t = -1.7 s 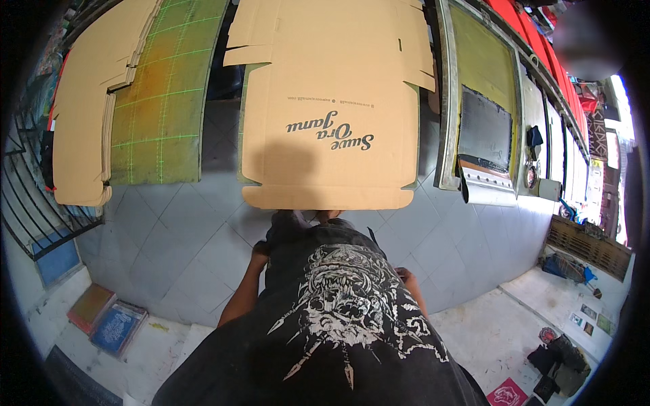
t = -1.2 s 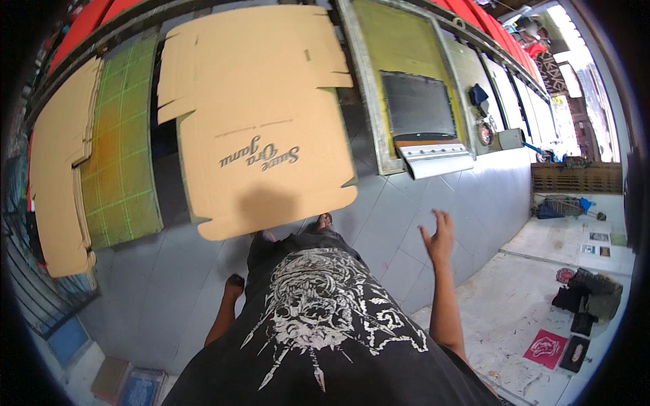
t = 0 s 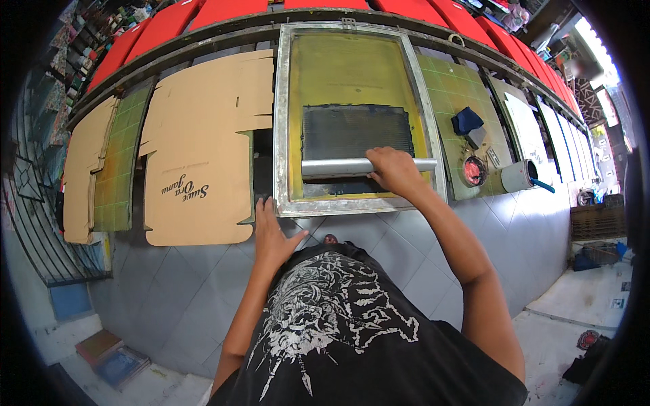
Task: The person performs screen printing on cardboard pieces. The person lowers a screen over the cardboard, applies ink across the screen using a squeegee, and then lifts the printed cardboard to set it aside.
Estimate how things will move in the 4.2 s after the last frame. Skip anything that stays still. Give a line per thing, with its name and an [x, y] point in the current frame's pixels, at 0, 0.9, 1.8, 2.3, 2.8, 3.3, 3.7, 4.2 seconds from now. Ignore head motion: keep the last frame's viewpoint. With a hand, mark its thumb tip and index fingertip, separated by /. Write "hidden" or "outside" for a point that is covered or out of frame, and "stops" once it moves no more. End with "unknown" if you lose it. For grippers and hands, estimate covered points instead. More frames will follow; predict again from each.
cardboard box blank printed with black logo: [203, 144] [203, 144] [203, 144] [203, 144] [203, 144] [203, 144] [203, 144] [189, 152]
aluminium squeegee: [366, 167] [365, 169] [359, 139] [363, 104] [364, 156] [363, 198] [369, 197] [369, 197]
left hand: [302, 231]/[268, 199] [304, 221]/[273, 199] [302, 223]/[272, 201] [301, 222]/[273, 201] [301, 221]/[273, 200] [301, 241]/[275, 219] [183, 245]/[188, 244] [153, 230]/[154, 221]
right hand: [372, 174]/[375, 162] [373, 177]/[375, 164] [368, 139]/[363, 135] [373, 109]/[370, 101] [375, 163]/[368, 150] [374, 220]/[373, 197] [326, 258]/[325, 237] [273, 281]/[273, 267]

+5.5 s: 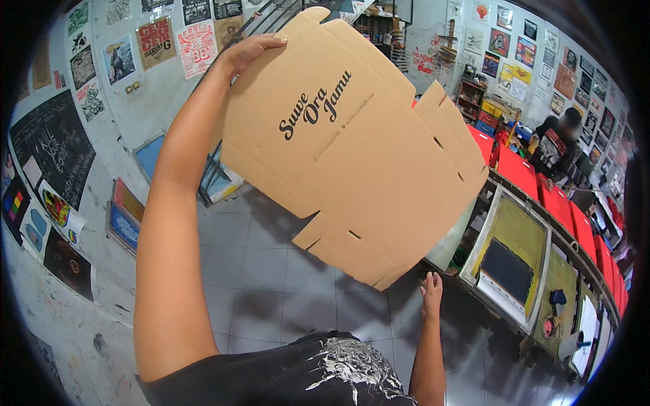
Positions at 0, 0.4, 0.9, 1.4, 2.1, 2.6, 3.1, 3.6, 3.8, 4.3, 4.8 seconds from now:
cardboard box blank printed with black logo: [350, 162] [361, 201] [370, 235] [398, 261] [487, 246] [440, 220] [426, 216] [411, 221] [410, 226] [409, 225] [381, 214]
left hand: [285, 42]/[291, 46] [297, 84]/[309, 84] [300, 109]/[313, 108] [291, 129]/[309, 129] [322, 223]/[344, 219] [311, 261]/[322, 247] [312, 274]/[324, 268] [305, 210]/[327, 219] [316, 216]/[332, 217] [315, 214]/[330, 213] [283, 203]/[298, 203]
right hand: [430, 274]/[434, 272] [399, 323]/[392, 319] [391, 354]/[390, 351] [432, 398]/[438, 388] [376, 374]/[393, 355] [426, 342]/[445, 329] [444, 320]/[458, 306] [453, 310]/[463, 296] [449, 311]/[461, 297] [449, 313]/[460, 298] [409, 303]/[425, 289]

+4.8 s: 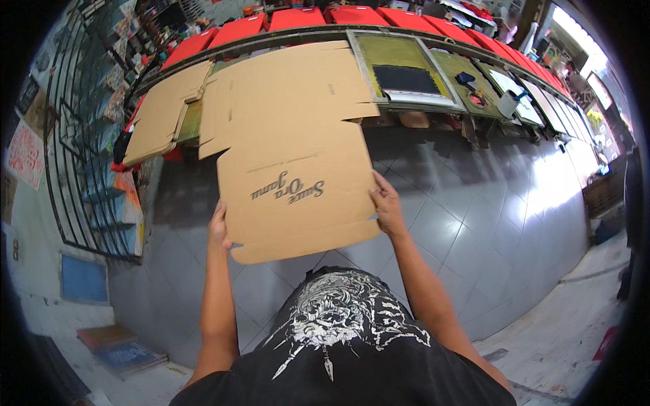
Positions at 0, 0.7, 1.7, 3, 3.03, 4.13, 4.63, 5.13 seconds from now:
cardboard box blank printed with black logo: [289, 142] [216, 127] [474, 133] [556, 227] [557, 226] [549, 145] [552, 125] [558, 130]
left hand: [222, 203]/[230, 192] [191, 221]/[203, 209] [423, 143]/[428, 135] [544, 194]/[545, 202] [546, 194]/[546, 202] [563, 165]/[562, 163] [570, 151]/[570, 149] [570, 139]/[569, 138]
right hand: [369, 189]/[370, 171] [320, 192]/[317, 166] [518, 240]/[525, 228] [569, 274]/[569, 274] [570, 273]/[570, 273] [548, 242]/[544, 243] [546, 253]/[543, 255] [582, 214]/[580, 216]

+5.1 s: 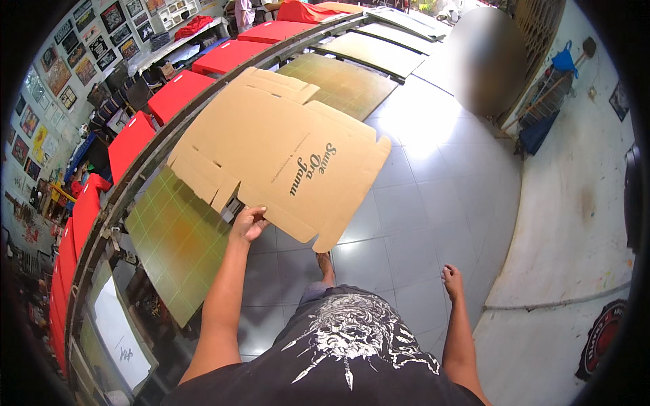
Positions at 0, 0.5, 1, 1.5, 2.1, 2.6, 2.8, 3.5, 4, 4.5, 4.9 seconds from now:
cardboard box blank printed with black logo: [279, 150] [328, 109] [325, 105] [331, 99] [331, 97] [333, 98] [332, 101] [323, 95] stops
left hand: [264, 210]/[267, 201] [319, 135]/[324, 132] [329, 136]/[314, 143] [347, 146]/[330, 145] [365, 147]/[332, 139] [368, 147]/[332, 141] [363, 154]/[330, 152] [426, 266]/[427, 271] [375, 324]/[375, 327] [398, 243]/[391, 246] [440, 295]/[442, 300]
right hand: [443, 271]/[444, 269] [418, 276]/[419, 278] [425, 186]/[423, 191] [404, 112]/[403, 113] [401, 113]/[402, 113] [403, 115]/[405, 115] [402, 119]/[402, 119] [385, 166]/[381, 163] [388, 219]/[377, 217] [430, 159]/[426, 164] [421, 104]/[413, 102]

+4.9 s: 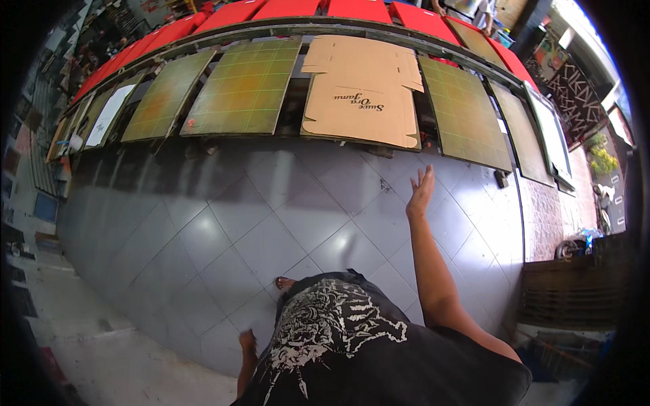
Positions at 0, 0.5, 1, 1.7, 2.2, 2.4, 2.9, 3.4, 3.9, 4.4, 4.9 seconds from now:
left hand: [256, 326]/[255, 331] [277, 342]/[276, 346] [225, 316]/[225, 314] [178, 340]/[182, 339] [145, 307]/[148, 308] [107, 310]/[110, 313] [100, 277]/[102, 277] [72, 260]/[74, 261] [69, 231]/[70, 231] [55, 203]/[53, 201] [53, 170]/[51, 165]
right hand: [430, 174]/[431, 168] [312, 234]/[306, 236] [309, 272]/[318, 269] [175, 213]/[181, 209] [127, 241]/[130, 236] [155, 233]/[162, 228] [91, 215]/[94, 212] [106, 224]/[112, 222] [83, 198]/[87, 197] [65, 188]/[67, 186] [59, 187]/[62, 186]

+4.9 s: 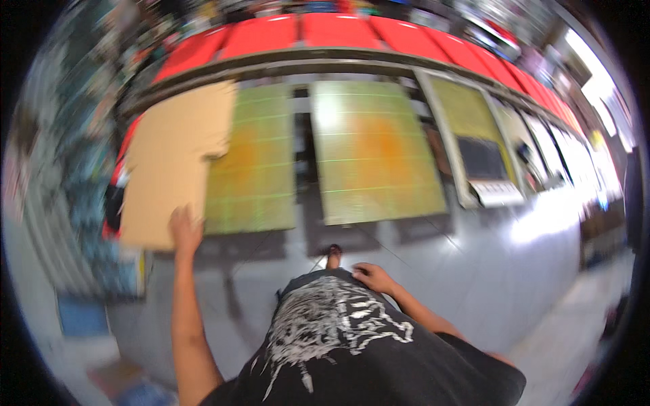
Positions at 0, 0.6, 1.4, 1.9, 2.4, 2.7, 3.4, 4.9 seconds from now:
plain cardboard box blank: [175, 162] [175, 156] [281, 173] [369, 157] [379, 153] [379, 152] [381, 151] [384, 154]
left hand: [202, 220]/[189, 203] [188, 207]/[184, 197] [219, 259]/[202, 252] [310, 219]/[306, 212] [316, 220]/[306, 211] [316, 220]/[305, 210] [322, 221]/[308, 210] [333, 236]/[314, 213]
right hand: [356, 274]/[356, 267] [330, 257]/[328, 249] [342, 198]/[337, 187] [423, 186]/[422, 178] [425, 207]/[435, 192] [424, 211]/[434, 195] [424, 212]/[434, 196] [429, 219]/[435, 206]

